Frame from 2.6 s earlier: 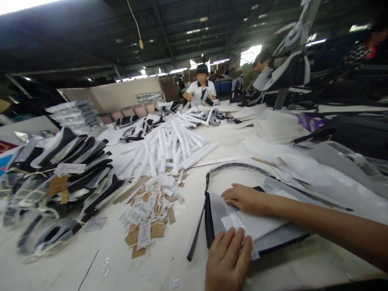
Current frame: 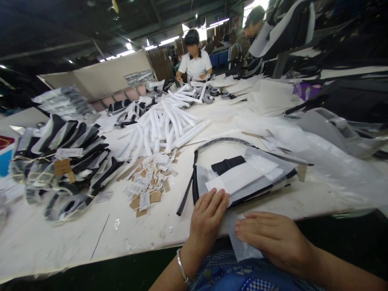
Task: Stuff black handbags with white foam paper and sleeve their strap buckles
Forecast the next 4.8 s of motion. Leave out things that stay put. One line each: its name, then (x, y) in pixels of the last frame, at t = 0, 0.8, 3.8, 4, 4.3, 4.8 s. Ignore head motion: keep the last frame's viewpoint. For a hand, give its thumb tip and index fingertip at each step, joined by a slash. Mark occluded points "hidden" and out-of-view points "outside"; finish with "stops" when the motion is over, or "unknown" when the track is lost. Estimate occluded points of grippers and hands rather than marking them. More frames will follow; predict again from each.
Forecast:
black handbag wrapped in white foam paper: (242, 178) (237, 175) (235, 181) stops
piece of clear tape: hidden hidden hidden outside outside (307, 174)
left hand: (221, 209)/(229, 197) (216, 215)/(223, 207) unknown
right hand: (255, 240)/(237, 238) (223, 186)/(216, 191) outside outside outside (317, 196)/(307, 195)

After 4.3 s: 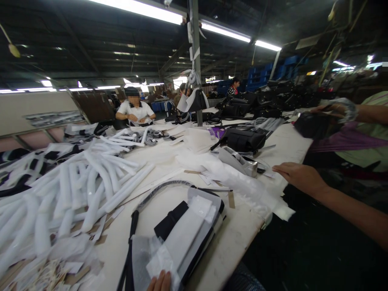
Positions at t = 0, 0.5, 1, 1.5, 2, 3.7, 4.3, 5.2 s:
black handbag wrapped in white foam paper: (181, 238) (181, 238) (181, 238) (181, 238) (181, 238) (181, 238) (181, 238) (161, 229)
piece of clear tape: (270, 171) (233, 202) (169, 256) (174, 259) (175, 260) (168, 255) (168, 255) hidden
right hand: (276, 171)/(273, 171) (233, 242)/(229, 240) (160, 274)/(168, 265) (159, 268)/(162, 254) (159, 271)/(161, 244) (150, 241)/(151, 237) (205, 200)/(202, 186) (171, 251)/(162, 225)

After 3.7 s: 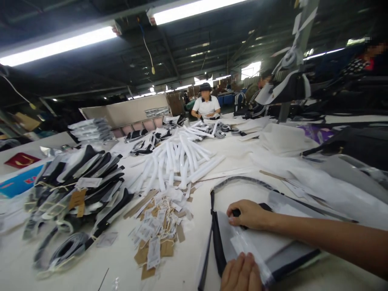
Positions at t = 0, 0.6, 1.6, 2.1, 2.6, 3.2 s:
black handbag wrapped in white foam paper: (264, 238) (264, 238) (257, 218) (267, 219) (288, 228) (282, 233)
left hand: (263, 284)/(259, 266) (208, 251)/(203, 230) (242, 251)/(227, 223) (217, 175)/(222, 169) (293, 201)/(291, 210) (243, 196)/(249, 193)
right hand: (231, 222)/(229, 219) (310, 214)/(301, 196) (279, 244)/(264, 214) (241, 242)/(233, 218) (258, 244)/(246, 236) (307, 244)/(288, 236)

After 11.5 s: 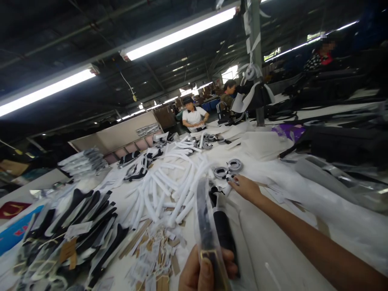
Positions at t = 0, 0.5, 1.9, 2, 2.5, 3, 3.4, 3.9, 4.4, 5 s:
black handbag wrapped in white foam paper: hidden hidden outside outside (243, 266) (223, 260) (227, 262) (221, 288) outside outside
coiled strap in translucent sleeve: (224, 187) (236, 192) (218, 224) (216, 222) (207, 205) (198, 222) (205, 228) (210, 233) (219, 236) (214, 234)
brown and white cardboard strip: hidden hidden hidden hidden (288, 197) (272, 204) (253, 212) (237, 240) (225, 237) (208, 233)
right hand: (230, 182)/(232, 182) (239, 198)/(238, 193) (222, 251)/(217, 231) (222, 254)/(217, 232) (296, 210)/(294, 208) unknown

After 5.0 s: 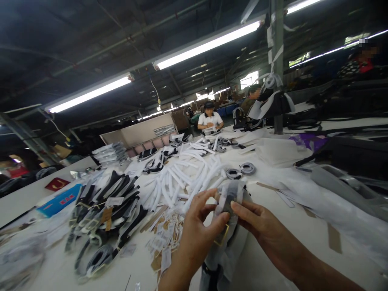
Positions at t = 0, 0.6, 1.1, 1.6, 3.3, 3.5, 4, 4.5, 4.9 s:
black handbag wrapped in white foam paper: (227, 241) (225, 251) (237, 239) (244, 238) hidden hidden hidden hidden (243, 232)
coiled strap in translucent sleeve: (229, 202) (233, 203) (235, 197) (238, 197) hidden hidden hidden hidden (232, 199)
brown and white cardboard strip: (224, 202) (233, 211) (231, 211) (230, 210) hidden hidden hidden hidden (234, 211)
piece of clear tape: hidden hidden hidden hidden hidden hidden outside (376, 200) (237, 211)
left hand: (226, 213)/(213, 189) (230, 215)/(225, 199) (232, 218)/(230, 202) (228, 215)/(234, 207) unknown
right hand: (234, 202)/(220, 197) (252, 199)/(232, 202) (236, 212)/(228, 206) (235, 210)/(232, 214) (334, 180)/(326, 183) (379, 176)/(382, 182) outside (354, 205)/(353, 212) (239, 218)/(242, 229)

